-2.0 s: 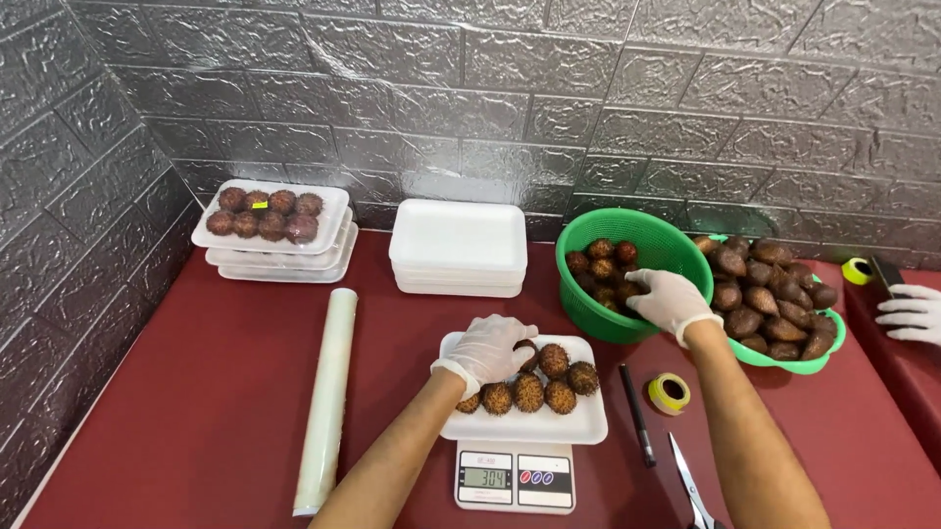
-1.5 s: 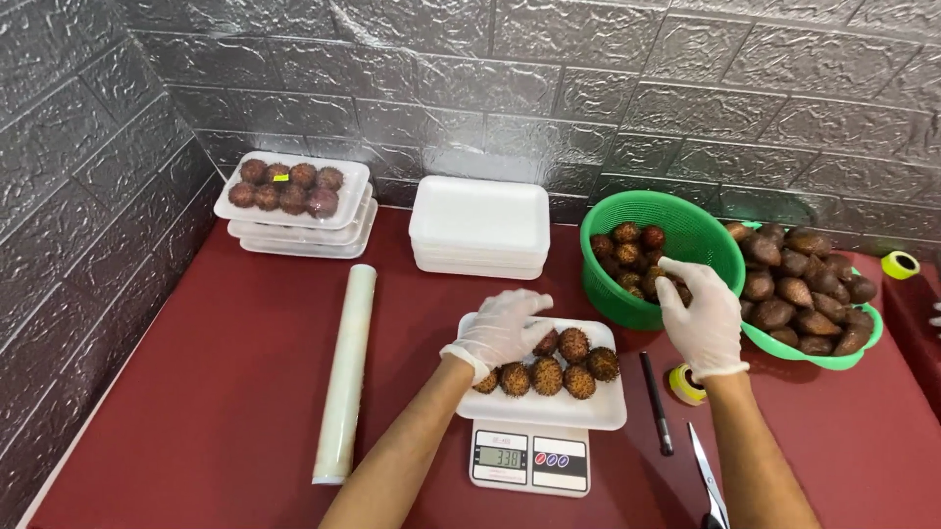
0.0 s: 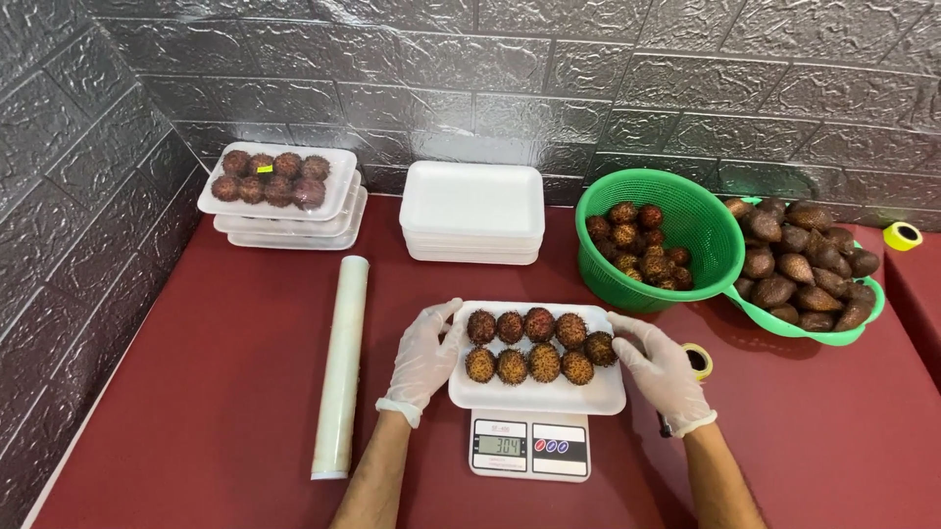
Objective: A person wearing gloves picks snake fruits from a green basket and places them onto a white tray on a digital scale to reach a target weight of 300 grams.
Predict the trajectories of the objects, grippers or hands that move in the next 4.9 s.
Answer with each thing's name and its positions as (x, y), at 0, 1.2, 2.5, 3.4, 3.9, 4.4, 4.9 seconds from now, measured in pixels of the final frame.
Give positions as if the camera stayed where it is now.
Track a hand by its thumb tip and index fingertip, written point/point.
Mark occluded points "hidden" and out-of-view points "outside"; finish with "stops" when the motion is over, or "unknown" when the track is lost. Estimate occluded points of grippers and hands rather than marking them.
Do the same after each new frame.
spiky brown fruit: hidden hidden (651, 246) (487, 316) (474, 329) (523, 326) (586, 331)
spiky brown fruit: (600, 348) (600, 348) (600, 348) (600, 348) (600, 348) (600, 348) (627, 349)
left hand: (460, 325)/(460, 303) (624, 254)/(632, 245) (645, 243)/(642, 229) (483, 326)/(497, 290) (477, 356)/(476, 301) (533, 353)/(537, 299) (582, 353)/(599, 307)
right hand: (617, 342)/(611, 316) (653, 275)/(654, 248) (644, 269)/(653, 222) (555, 335)/(551, 306) (567, 328)/(560, 303) (604, 387)/(598, 325) (623, 375)/(633, 309)

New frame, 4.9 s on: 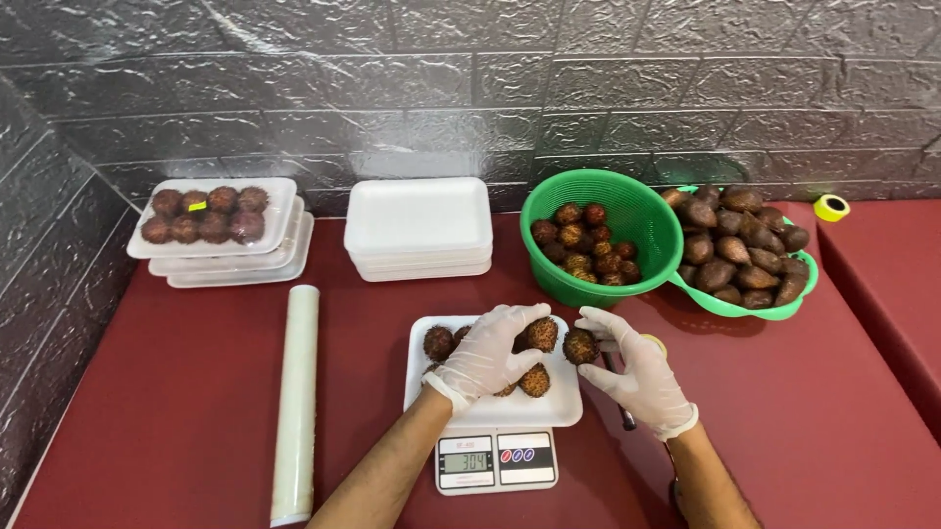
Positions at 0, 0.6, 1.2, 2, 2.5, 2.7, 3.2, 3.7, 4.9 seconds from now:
spiky brown fruit: (541, 334) (563, 353) (558, 350) (556, 353) (556, 353) (556, 353) (556, 353) (555, 359) hidden
spiky brown fruit: (581, 347) (598, 337) (602, 331) (602, 329) (623, 290) (626, 257) hidden hidden hidden
left hand: (537, 356)/(549, 309) (562, 370)/(561, 343) (565, 362)/(550, 311) (475, 339)/(470, 308) (435, 330)/(434, 300) (410, 324)/(411, 294) (407, 340)/(402, 312) (456, 394)/(439, 329) (436, 385)/(429, 330)
right hand: (579, 373)/(582, 307) (596, 362)/(606, 302) (594, 356)/(611, 298) (590, 354)/(609, 296) (612, 311)/(631, 265) (616, 270)/(624, 235) (560, 353)/(555, 312) (559, 373)/(549, 340) (472, 351)/(460, 317)

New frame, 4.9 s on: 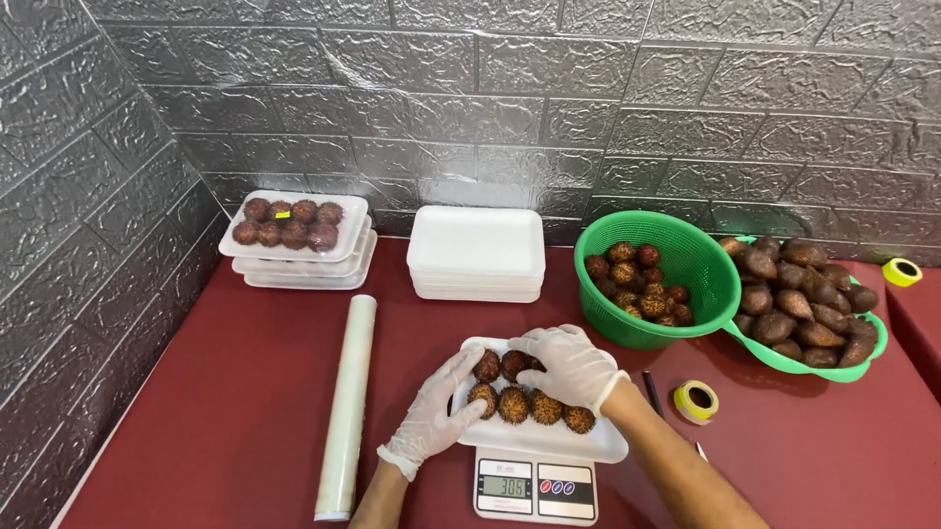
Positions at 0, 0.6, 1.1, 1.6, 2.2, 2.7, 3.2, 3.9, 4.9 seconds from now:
left hand: (483, 402)/(480, 349) (482, 403)/(479, 349) (479, 404)/(475, 350) (483, 405)/(478, 352) (485, 407)/(479, 353) (481, 416)/(477, 363) (546, 422)/(545, 348) (570, 428)/(569, 357) (561, 431)/(549, 354)
right hand: (520, 375)/(510, 340) (553, 373)/(532, 339) (564, 368)/(552, 335) (580, 387)/(572, 357) (605, 411)/(598, 373) (601, 406)/(592, 368) (609, 423)/(588, 373) (602, 409)/(589, 374) (583, 428)/(583, 371)

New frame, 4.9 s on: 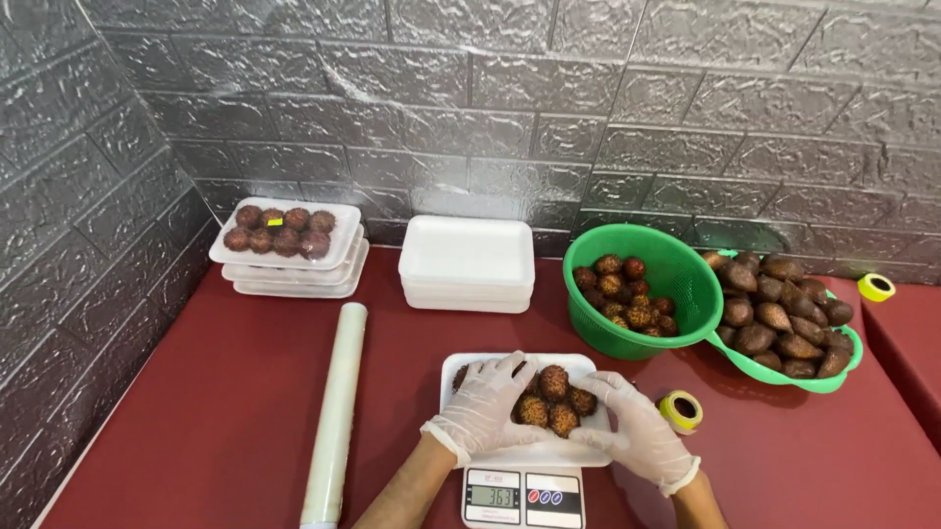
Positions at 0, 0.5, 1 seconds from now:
left hand: (548, 439)/(537, 362) (548, 436)/(535, 359) (428, 396)/(428, 374)
right hand: (570, 436)/(570, 379) (569, 434)/(568, 376) (607, 399)/(600, 374)

